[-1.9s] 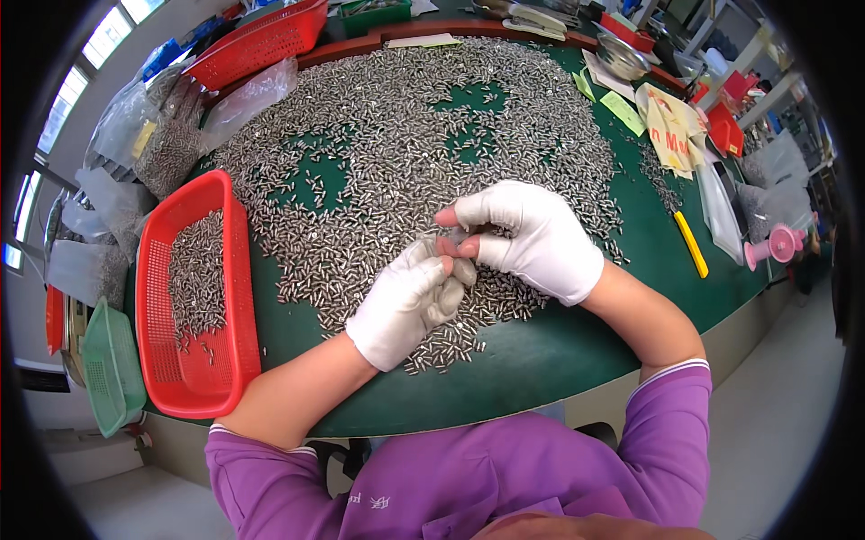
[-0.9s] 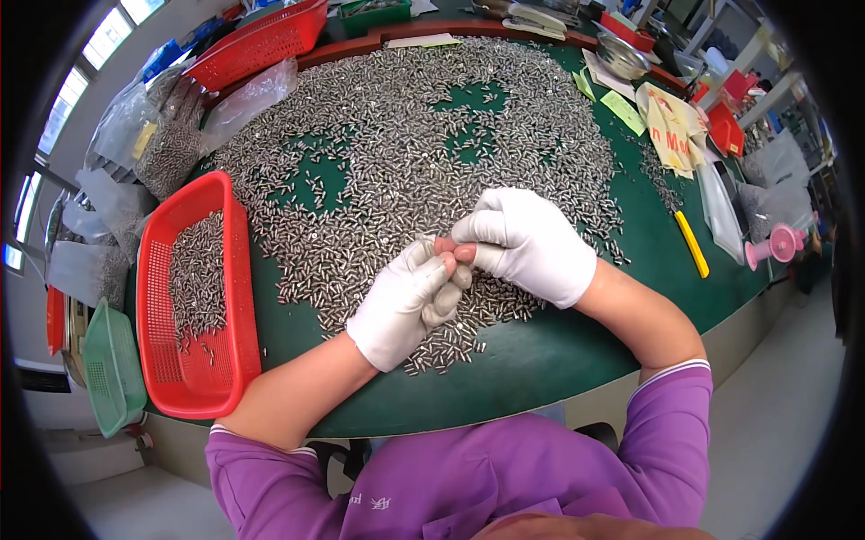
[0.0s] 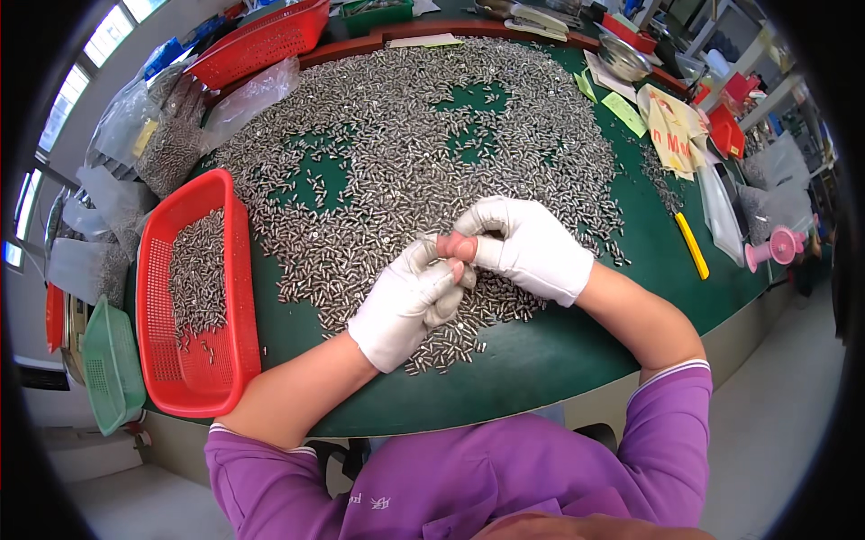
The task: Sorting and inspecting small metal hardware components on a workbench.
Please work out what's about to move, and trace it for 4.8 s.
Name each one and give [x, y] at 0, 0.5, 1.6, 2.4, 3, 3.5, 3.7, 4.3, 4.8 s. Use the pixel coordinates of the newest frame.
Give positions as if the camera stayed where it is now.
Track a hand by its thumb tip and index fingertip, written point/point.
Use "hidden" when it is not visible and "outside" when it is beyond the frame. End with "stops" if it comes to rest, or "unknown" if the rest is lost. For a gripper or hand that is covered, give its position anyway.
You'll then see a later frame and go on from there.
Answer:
small silver metal pin: hidden hidden hidden hidden hidden [469, 231] [457, 244] [442, 250] hidden
left hand: [456, 257]/[463, 253] [441, 244]/[460, 251] [448, 248]/[457, 255] [446, 253]/[455, 246] [456, 256]/[464, 257] [445, 255]/[454, 243] [446, 257]/[454, 244] [435, 241]/[447, 254] [450, 253]/[460, 246]
right hand: [455, 246]/[454, 241] [482, 227]/[482, 219] [475, 257]/[474, 248] [495, 228]/[491, 214] [466, 258]/[457, 243] [474, 239]/[475, 225] [468, 246]/[465, 235] [477, 238]/[472, 221] [463, 253]/[466, 237]

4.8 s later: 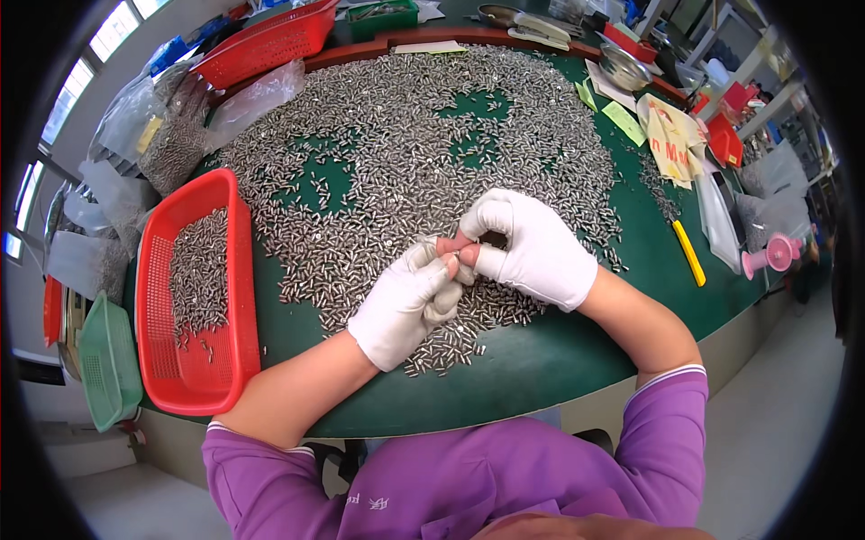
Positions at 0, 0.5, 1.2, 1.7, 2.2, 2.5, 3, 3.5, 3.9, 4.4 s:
small silver metal pin: hidden [470, 239] [456, 256] [444, 251] hidden hidden hidden hidden hidden hidden
left hand: [452, 257]/[461, 250] [432, 241]/[452, 253] [456, 259]/[466, 255] [438, 242]/[455, 257] [450, 254]/[460, 253] [453, 255]/[462, 256] [443, 247]/[463, 252] [441, 243]/[453, 251] stops
right hand: [465, 256]/[467, 241] [482, 245]/[481, 233] [465, 261]/[435, 217] [478, 236]/[472, 220] [468, 246]/[445, 221] [469, 245]/[444, 207] [473, 233]/[473, 226] [473, 251]/[467, 225] [487, 236]/[486, 227] [479, 229]/[480, 219]

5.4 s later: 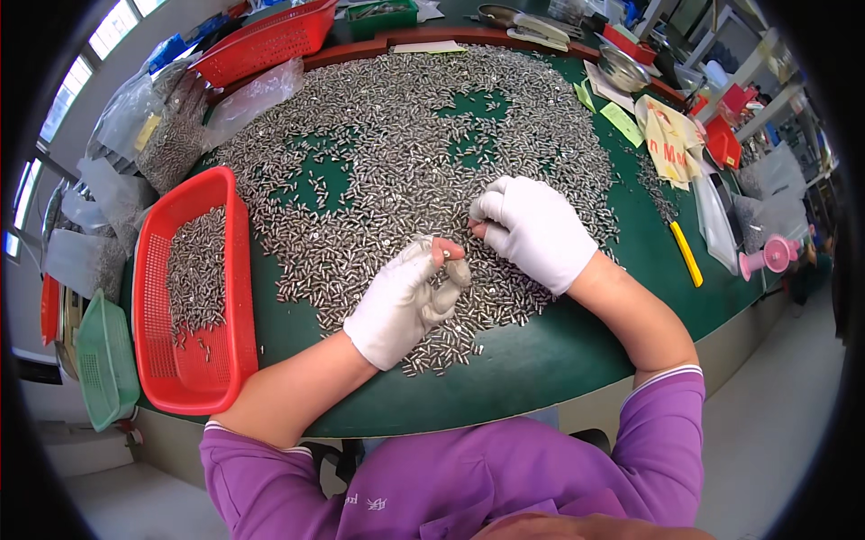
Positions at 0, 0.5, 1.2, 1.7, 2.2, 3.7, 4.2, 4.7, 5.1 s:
small silver metal pin: hidden [464, 231] [445, 252] hidden hidden hidden hidden hidden hidden
small silver metal pin: hidden hidden [469, 241] [458, 255] [443, 255] hidden hidden hidden hidden
left hand: [438, 246]/[455, 251] [443, 249]/[456, 253] [438, 242]/[448, 259] [454, 254]/[459, 258] [438, 245]/[452, 255] [458, 254]/[460, 256] [451, 248]/[463, 256] [460, 259]/[466, 260] [449, 248]/[463, 259]
right hand: [478, 233]/[480, 222] [472, 234]/[473, 224] [477, 242]/[478, 230] [472, 256]/[463, 241] [476, 240]/[480, 232] [473, 266]/[452, 240] [513, 220]/[515, 216] [499, 238]/[496, 216] [505, 231]/[509, 226]

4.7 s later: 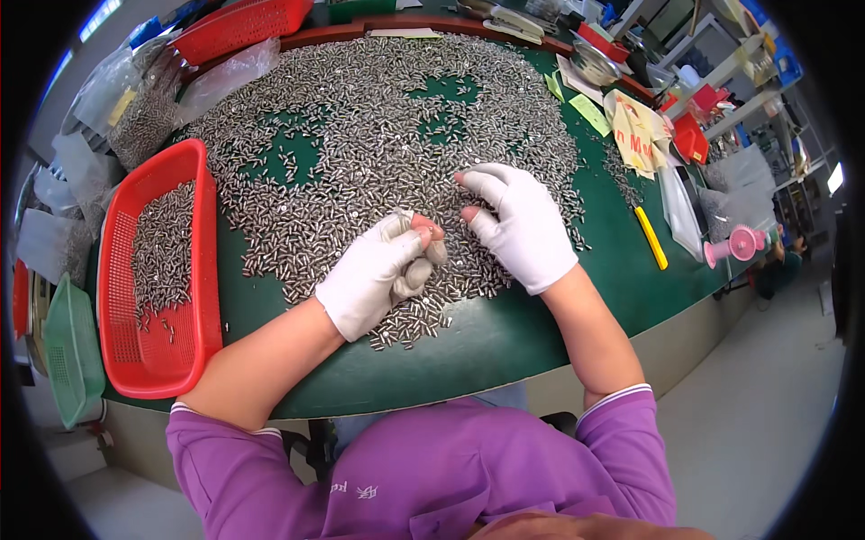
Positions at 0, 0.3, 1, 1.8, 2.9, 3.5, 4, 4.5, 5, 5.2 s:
small silver metal pin: hidden hidden hidden hidden hidden hidden hidden hidden [449, 224] [439, 239]
left hand: [429, 231]/[434, 233] [418, 220]/[431, 232] [425, 226]/[437, 229] [419, 225]/[432, 230] [416, 225]/[428, 231] [422, 229]/[426, 230] [413, 219]/[423, 228] [424, 231]/[435, 234] [429, 237]/[442, 229] [433, 235]/[441, 231]
right hand: [466, 213]/[465, 192] [472, 209]/[476, 204] [464, 213]/[466, 203] [472, 201]/[477, 196] [457, 218]/[459, 208] [453, 226]/[444, 191] [465, 209]/[470, 203] [450, 226]/[441, 204] [453, 227]/[450, 214] [444, 244]/[430, 225]

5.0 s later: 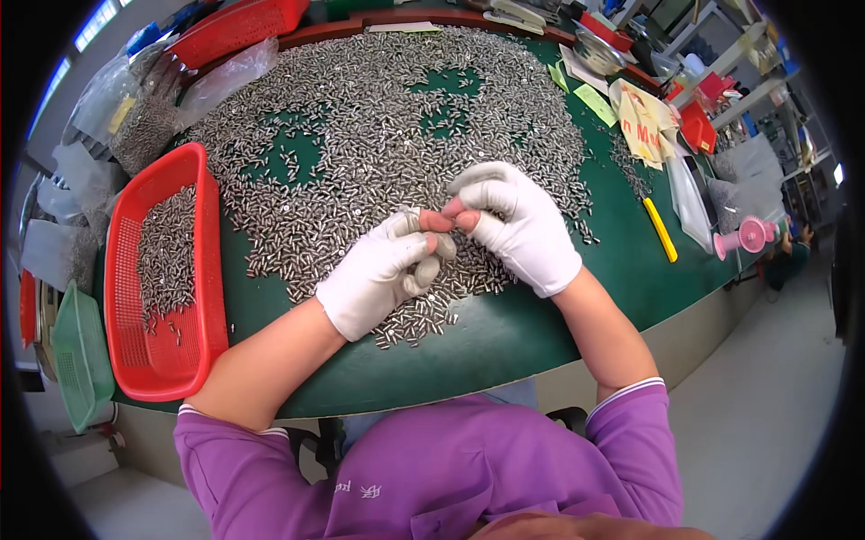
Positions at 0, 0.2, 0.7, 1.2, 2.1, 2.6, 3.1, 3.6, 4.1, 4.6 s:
small silver metal pin: [453, 220] [442, 236] [427, 226] hidden hidden hidden hidden hidden hidden hidden
small silver metal pin: hidden hidden hidden hidden hidden hidden hidden [447, 228] [445, 235] [430, 226]
left hand: [432, 234]/[446, 225] [436, 232]/[444, 227] [423, 220]/[442, 229] [431, 227]/[440, 231] [396, 204]/[435, 220] [400, 197]/[435, 213] [425, 222]/[439, 232] [410, 202]/[438, 221] [440, 231]/[443, 232] [426, 221]/[433, 233]
right hand: [456, 222]/[453, 209] [447, 240]/[433, 222] [461, 215]/[463, 206] [447, 237]/[449, 221] [448, 248]/[438, 226] [443, 251]/[439, 236] [459, 224]/[457, 208] [456, 230]/[458, 216] [451, 237]/[453, 219] [494, 187]/[488, 163]

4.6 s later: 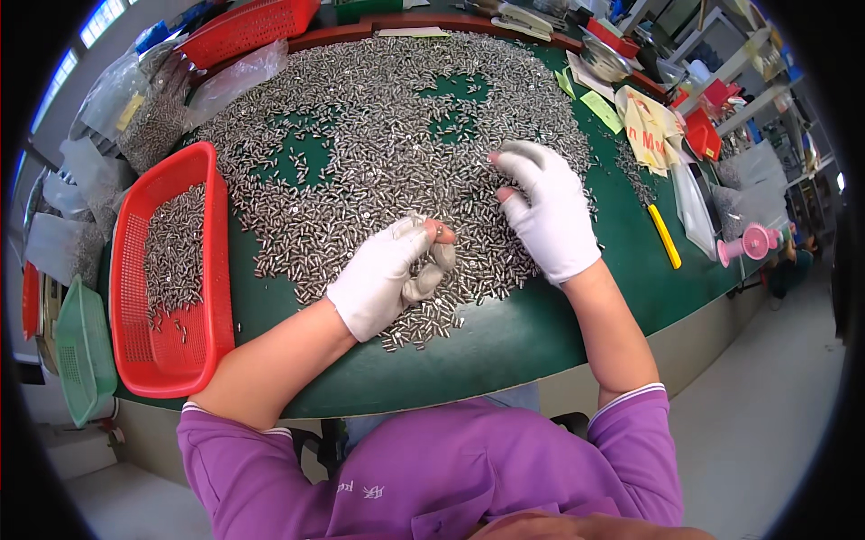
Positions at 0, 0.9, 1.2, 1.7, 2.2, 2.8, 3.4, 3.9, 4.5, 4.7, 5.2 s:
left hand: [436, 224]/[442, 236] [446, 237]/[453, 236] [438, 230]/[447, 234] [431, 225]/[444, 232] [428, 233]/[441, 232] [422, 235]/[434, 229] [407, 226]/[420, 223] [410, 210]/[420, 234] [411, 213]/[422, 233] [408, 215]/[421, 233] [417, 220]/[426, 235]
right hand: [503, 192]/[497, 168] [455, 234]/[460, 218] [467, 234]/[461, 218] [527, 169]/[523, 133] [635, 140]/[548, 103] [669, 142]/[612, 111] [626, 127]/[640, 114] [715, 166]/[670, 128] [710, 155]/[664, 121] [683, 138]/[666, 113] [517, 188]/[523, 148]

